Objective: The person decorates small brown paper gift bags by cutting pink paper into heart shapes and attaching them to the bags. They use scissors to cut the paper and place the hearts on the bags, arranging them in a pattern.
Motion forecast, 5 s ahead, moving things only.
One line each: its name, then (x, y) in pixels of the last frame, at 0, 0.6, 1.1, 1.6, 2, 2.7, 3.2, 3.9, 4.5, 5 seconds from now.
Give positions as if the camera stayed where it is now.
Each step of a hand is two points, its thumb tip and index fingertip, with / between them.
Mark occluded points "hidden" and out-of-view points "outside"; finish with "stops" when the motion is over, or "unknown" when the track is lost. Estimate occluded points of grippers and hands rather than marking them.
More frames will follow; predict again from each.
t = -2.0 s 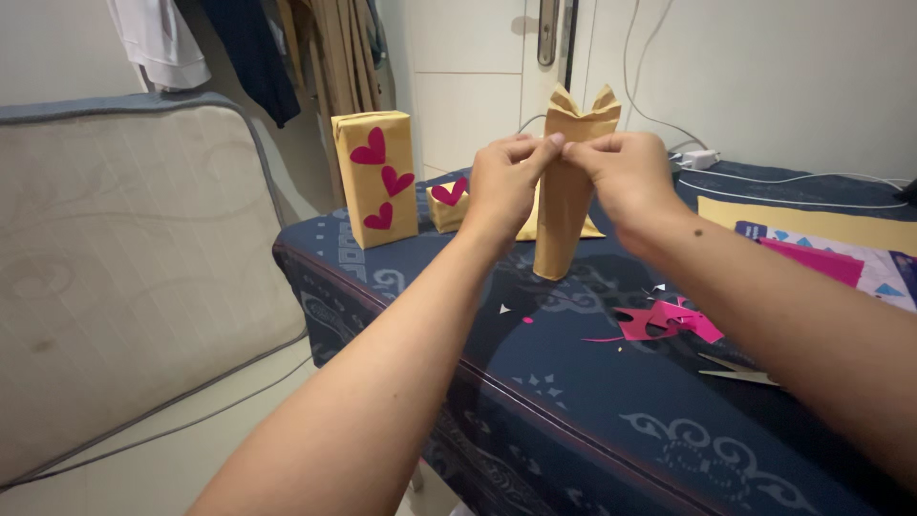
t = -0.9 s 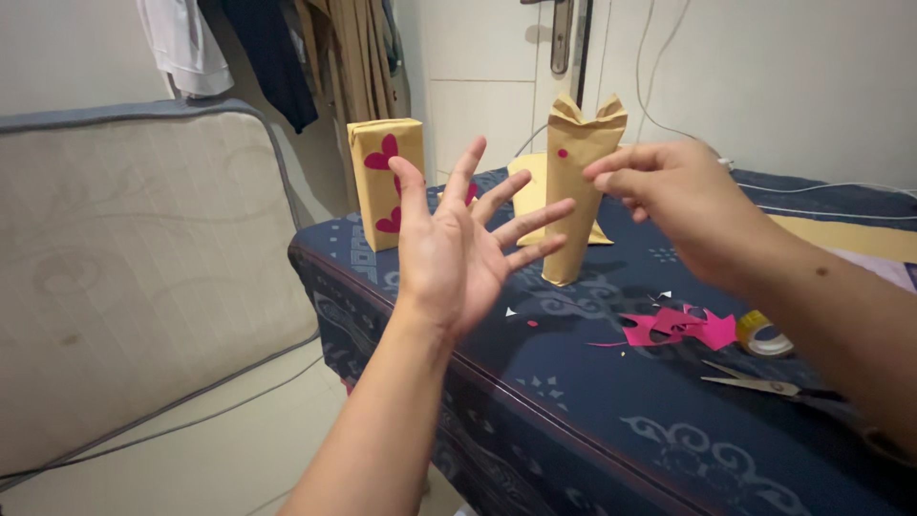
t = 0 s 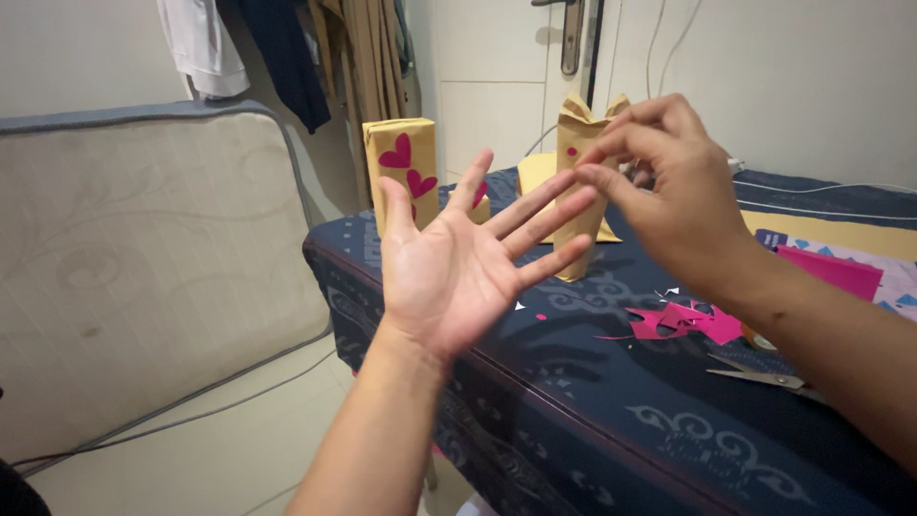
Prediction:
small pink paper dot: (540, 317) (540, 317) (540, 317) (540, 317) hidden hidden (612, 173) (616, 155) (624, 154) (611, 166)
left hand: (373, 172)/(486, 150) (521, 207)/(540, 247) (519, 216)/(520, 225) (539, 248)/(532, 239) (539, 322)/(539, 308) (544, 324)/(523, 284) (596, 175)/(603, 181) (603, 157)/(613, 164) (571, 157)/(593, 163) (584, 179)/(582, 163)
right hand: (586, 170)/(589, 160) (560, 221)/(565, 206) (574, 198)/(567, 202) (573, 223)/(566, 227) (596, 200)/(598, 203) (606, 196)/(604, 201) (630, 160)/(613, 170) (632, 155)/(617, 164) (637, 151)/(628, 161) (619, 169)/(615, 171)

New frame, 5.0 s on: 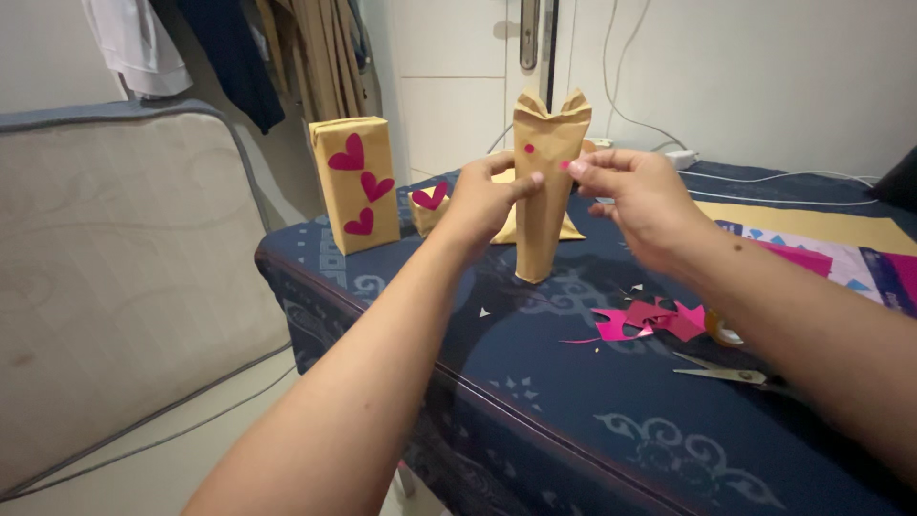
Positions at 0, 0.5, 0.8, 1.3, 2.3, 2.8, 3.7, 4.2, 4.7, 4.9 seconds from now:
tall tapered brown paper gift package: (545, 191) (527, 186) (521, 186) (527, 184) (532, 184) (532, 185) (522, 182) (525, 190) stops
small pink paper dot: (565, 165) (544, 149) (531, 158) (537, 142) (540, 142) (533, 156) (520, 183) (519, 173) (524, 177) (525, 178)
left hand: (540, 178)/(539, 161) (524, 166)/(521, 165) (517, 165)/(523, 167) (522, 181)/(531, 167) (542, 143)/(541, 152) (520, 132)/(532, 157) (498, 172)/(512, 178) (519, 178)/(535, 187) stops
right hand: (574, 167)/(571, 169) (557, 153)/(552, 155) (544, 161)/(544, 160) (546, 139)/(547, 143) (555, 141)/(565, 142) (549, 152)/(558, 143) (530, 182)/(533, 189) (534, 172)/(534, 175) (534, 173)/(539, 179) (534, 173)/(538, 182)

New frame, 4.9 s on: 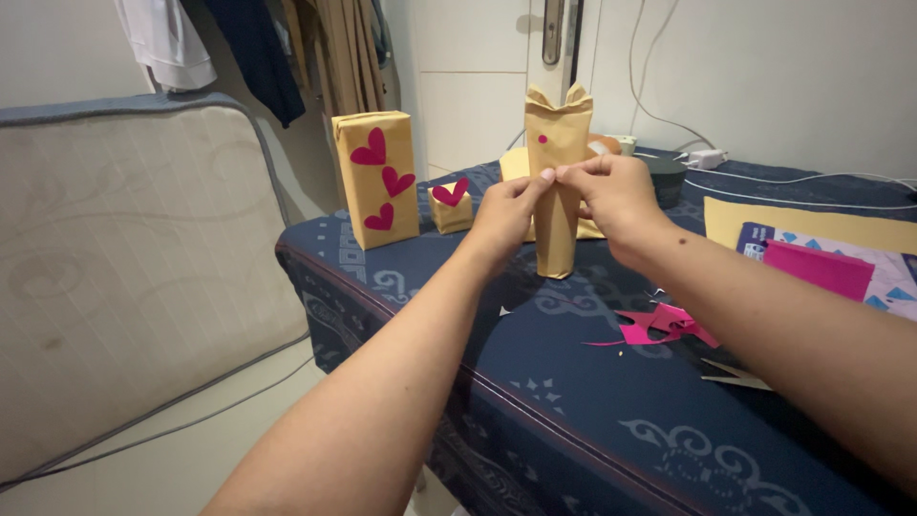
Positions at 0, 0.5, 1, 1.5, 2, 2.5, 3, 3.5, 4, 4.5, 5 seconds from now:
tall tapered brown paper gift package: (557, 189) (564, 189) (578, 182) stops
pink paper scrap with round cutout: (673, 318) (673, 318) (673, 318) (673, 318) (673, 318) (673, 318) (661, 312) (651, 322) (647, 264) (627, 252) (630, 238)
roll of yellowish clear tape: (764, 331) (764, 331) (764, 331) (764, 331) (764, 331) (764, 331) (744, 333) (747, 368) (742, 364) (737, 372) (737, 372)
black and orange scissors: (755, 381) (755, 381) (755, 381) (755, 381) (755, 381) (755, 381) (755, 381) (755, 381) (755, 381) (755, 381) (871, 413)
left hand: (548, 174)/(558, 191) (550, 178)/(562, 188) (526, 187)/(548, 190) (502, 192)/(535, 194) (564, 179)/(618, 187) (589, 220)/(617, 229) (530, 249)/(554, 244) (633, 272)/(635, 280) (618, 261)/(618, 267) (602, 266)/(604, 269) (609, 254)/(613, 254)
right hand: (562, 170)/(566, 180) (566, 173)/(584, 182) (599, 186)/(611, 179) (651, 222)/(643, 226) (662, 236)/(645, 230) (696, 296)/(706, 294) (656, 311)/(658, 305) (640, 290)/(642, 268) (711, 343)/(706, 320) (832, 398)/(826, 377) (892, 440)/(818, 395)

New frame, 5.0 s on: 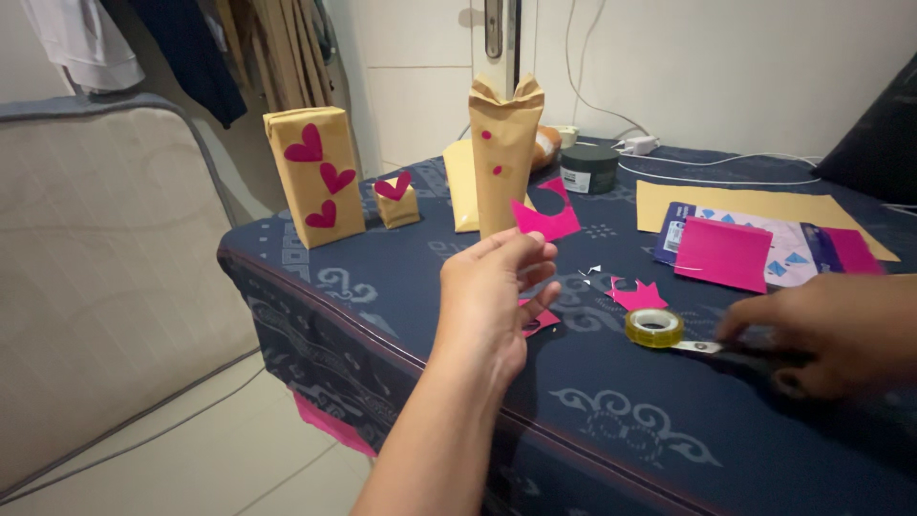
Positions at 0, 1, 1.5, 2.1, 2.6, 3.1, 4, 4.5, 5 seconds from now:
pink paper scrap with round cutout: (549, 218) (553, 180) (558, 175) (570, 174) (570, 177) (580, 168) (590, 175) stops
black and orange scissors: (726, 350) (607, 248) (604, 242) (616, 239) (615, 245) stops
left hand: (537, 235)/(543, 235) (550, 201)/(555, 207) (562, 195)/(567, 204) (567, 193)/(571, 202) (558, 184)/(567, 201) (577, 179)/(581, 206) (574, 192)/(581, 203) (571, 195)/(577, 211) (561, 193)/(571, 205)
right hand: (792, 386)/(735, 354) (623, 254)/(590, 273) (615, 257)/(581, 271) (628, 271)/(602, 277) (620, 276)/(605, 287) (622, 273)/(616, 285) (629, 266)/(620, 287) stops

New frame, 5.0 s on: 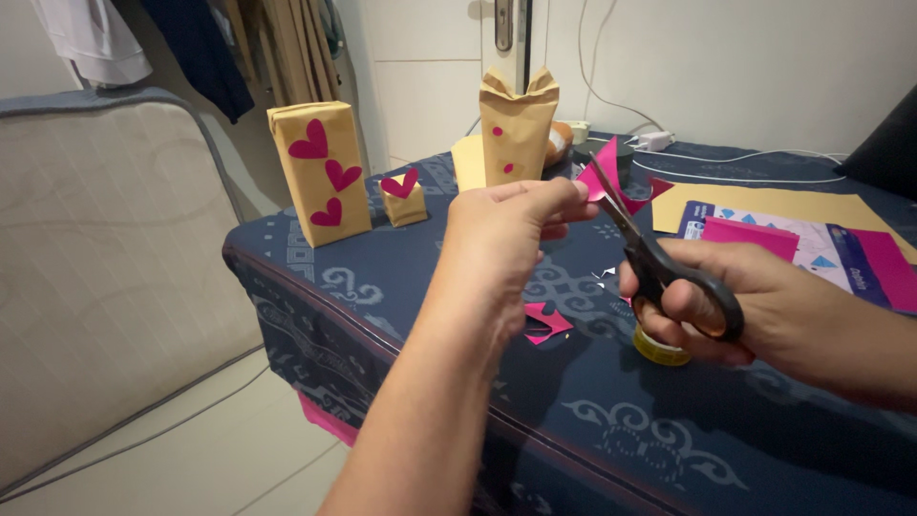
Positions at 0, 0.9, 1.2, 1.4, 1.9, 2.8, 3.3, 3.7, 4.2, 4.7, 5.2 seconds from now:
pink paper scrap with round cutout: (610, 181) (613, 184) (627, 174) (626, 176) (630, 184) (643, 190) (650, 190) (649, 195) (644, 200) (643, 196) (631, 194)
black and orange scissors: (642, 251) (644, 252) (652, 246) (650, 248) (646, 248) (660, 248) (664, 249) (664, 250) (663, 252) (671, 254) (663, 259)
left hand: (577, 193)/(587, 206) (567, 156)/(572, 167) (603, 189)/(606, 209) (599, 188)/(610, 204) (590, 176)/(601, 194) (610, 175)/(605, 194) (626, 188)/(625, 209) (629, 183)/(629, 205) (619, 197)/(622, 217) (606, 181)/(606, 208) (619, 179)/(621, 206)
right hand: (653, 277)/(640, 295) (653, 278)/(638, 297) (657, 264)/(640, 290) (656, 270)/(643, 295) (651, 281)/(637, 294) (661, 268)/(648, 292) (670, 267)/(655, 288) (664, 267)/(659, 295) (669, 271)/(653, 301) (668, 267)/(657, 294) (668, 287)/(653, 298)

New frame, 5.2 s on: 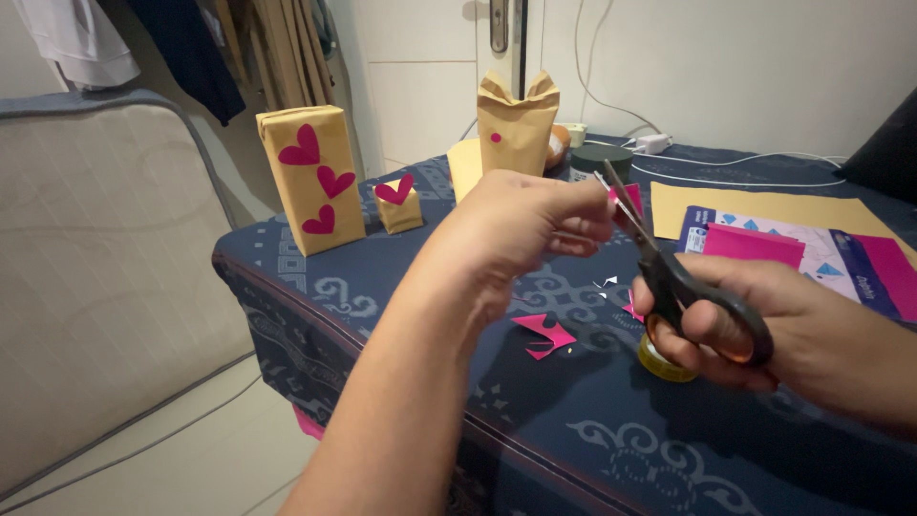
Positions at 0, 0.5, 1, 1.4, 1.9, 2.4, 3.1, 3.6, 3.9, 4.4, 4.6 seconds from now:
pink paper scrap with round cutout: (628, 202) (628, 206) (612, 204) (627, 210) (613, 210) (617, 216) (612, 217) (627, 222) (620, 220) stops
left hand: (615, 187)/(617, 214) (607, 211)/(605, 229) (598, 200)/(597, 221) (605, 214)/(600, 236) (595, 201)/(587, 223) (605, 201)/(596, 227) (601, 195)/(595, 222) (614, 206)/(608, 228) (610, 202)/(606, 227) stops
right hand: (666, 297)/(650, 307) (673, 296)/(649, 311) (664, 299)/(650, 308) (674, 296)/(646, 309) (662, 302)/(648, 310) (665, 300)/(652, 312) (677, 301)/(650, 311) (693, 289)/(649, 315) (687, 288)/(652, 310) (682, 292)/(651, 313) (668, 292)/(650, 318)

